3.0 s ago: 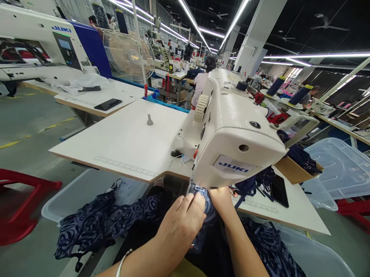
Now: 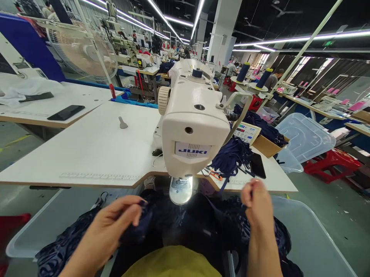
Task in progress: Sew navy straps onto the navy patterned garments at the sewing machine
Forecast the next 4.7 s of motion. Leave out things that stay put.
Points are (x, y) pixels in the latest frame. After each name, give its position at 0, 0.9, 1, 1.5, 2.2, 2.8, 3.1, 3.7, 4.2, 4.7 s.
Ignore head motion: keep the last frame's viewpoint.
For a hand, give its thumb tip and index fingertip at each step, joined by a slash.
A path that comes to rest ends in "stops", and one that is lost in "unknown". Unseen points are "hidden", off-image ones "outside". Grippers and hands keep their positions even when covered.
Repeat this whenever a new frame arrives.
navy patterned garment: (171, 219) (180, 231) (180, 233) (180, 235) (179, 236) (183, 233) (187, 236) (181, 237) stops
navy strap with slider: (224, 189) (189, 223) (188, 223) (184, 214) (183, 216) (188, 208) (192, 205) (204, 214) (206, 224) (203, 209)
left hand: (139, 201)/(140, 205) (177, 217)/(181, 218) (177, 220)/(185, 219) (179, 218)/(181, 220) (178, 220)/(179, 226) (177, 222)/(184, 220) (181, 217)/(175, 219) (181, 217)/(178, 221) (180, 220)/(177, 223) (181, 215)/(177, 218)
right hand: (254, 183)/(247, 191) (186, 214)/(184, 222) (186, 212)/(183, 215) (186, 214)/(184, 214) (186, 212)/(183, 215) (193, 213)/(188, 200) (198, 207)/(195, 202) (188, 213)/(190, 215) (188, 219)/(189, 223) (186, 210)/(185, 211)

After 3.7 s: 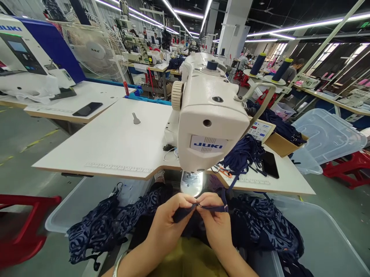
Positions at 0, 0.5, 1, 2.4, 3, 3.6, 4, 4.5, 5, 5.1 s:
navy patterned garment: (192, 226) (191, 227) (191, 227) (198, 202) (198, 203) (199, 207) (199, 204) (216, 209) (200, 225) (202, 226)
navy strap with slider: (215, 208) (216, 217) (214, 203) (218, 182) (224, 181) (202, 185) (200, 182) hidden hidden hidden
left hand: (192, 209)/(189, 212) (191, 211)/(188, 214) (192, 206)/(187, 209) (194, 194)/(197, 181) (194, 193)/(197, 181) (194, 192)/(196, 181) (195, 194)/(198, 181) (173, 219)/(177, 224) (187, 210)/(189, 215) (189, 211)/(190, 216)
right hand: (199, 205)/(201, 207) (198, 210)/(200, 215) (197, 202)/(196, 203) unknown

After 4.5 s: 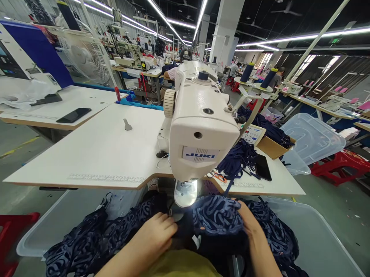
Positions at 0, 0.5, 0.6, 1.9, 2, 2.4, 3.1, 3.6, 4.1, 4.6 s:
navy patterned garment: (213, 219) (196, 238) (198, 238) (190, 216) (192, 215) (193, 209) (197, 208) (196, 206) (196, 206) (194, 212)
left hand: (167, 233)/(172, 238) (182, 222)/(185, 226) (185, 223)/(185, 228) (183, 212)/(195, 201) (183, 210)/(195, 200) (186, 201)/(192, 192) (187, 198)/(192, 188) (186, 196)/(190, 188) (197, 207)/(192, 190) (180, 207)/(194, 194)
right hand: (227, 203)/(224, 211) (196, 205)/(195, 217) (196, 206)/(196, 216) (196, 195)/(189, 191) (197, 193)/(192, 189) (197, 182)/(199, 183) (198, 180)/(199, 180) (197, 181)/(197, 182) (198, 181)/(199, 181) (196, 183)/(197, 184)

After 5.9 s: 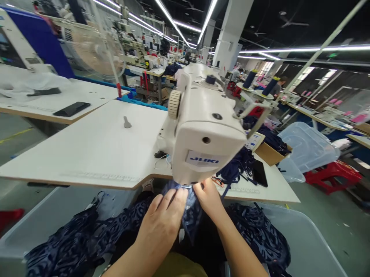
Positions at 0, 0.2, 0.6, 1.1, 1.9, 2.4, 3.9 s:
navy patterned garment: (191, 212) (191, 209) (193, 210) (204, 242) (186, 230) (179, 222) (186, 217)
navy strap: hidden hidden hidden hidden (225, 189) (203, 184) (223, 193)
left hand: (176, 207)/(187, 193) (176, 207)/(186, 192) (189, 213)/(191, 193) (202, 220)/(200, 224) (188, 209)/(188, 200) (178, 210)/(184, 203) (188, 203)/(192, 195)
right hand: (196, 182)/(196, 183) (199, 179)/(197, 184) (200, 195)/(196, 207) (216, 197)/(207, 203) (227, 160)/(226, 163) (195, 188)/(196, 184) (190, 176)/(185, 168)

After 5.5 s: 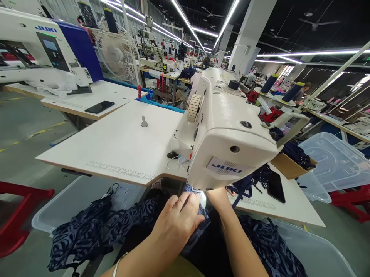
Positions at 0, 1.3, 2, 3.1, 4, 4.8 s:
navy patterned garment: (198, 227) (200, 223) (202, 228) (200, 223) (205, 218) (211, 212)
left hand: (202, 212)/(201, 197) (203, 209)/(204, 197) (203, 212)/(206, 198) (195, 214)/(203, 203) (200, 206)/(202, 195) (207, 228)/(205, 202)
right hand: (201, 176)/(198, 166) (203, 179)/(198, 170) (208, 211)/(204, 217) (207, 196)/(207, 196) (219, 201)/(219, 203) (238, 207)/(236, 201)

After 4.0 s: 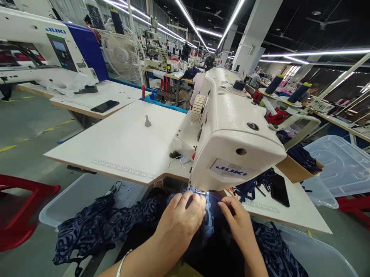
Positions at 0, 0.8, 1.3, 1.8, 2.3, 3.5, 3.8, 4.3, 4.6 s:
navy patterned garment: (207, 219) (213, 214) (198, 206) (192, 201) (192, 199) (187, 198) (188, 199) (195, 205) (196, 275)
left hand: (202, 208)/(204, 196) (209, 229)/(207, 203) (188, 216)/(203, 207) (187, 214)/(202, 204) (187, 212)/(201, 204) (188, 216)/(200, 203) (189, 215)/(202, 204) (188, 228)/(200, 214) outside/(197, 272)
right hand: (221, 203)/(221, 205) (241, 210)/(238, 203) (210, 199)/(208, 196) (208, 193)/(205, 198) (208, 193)/(203, 198) (208, 192)/(205, 201) (210, 192)/(205, 196) (208, 204)/(210, 205) outside

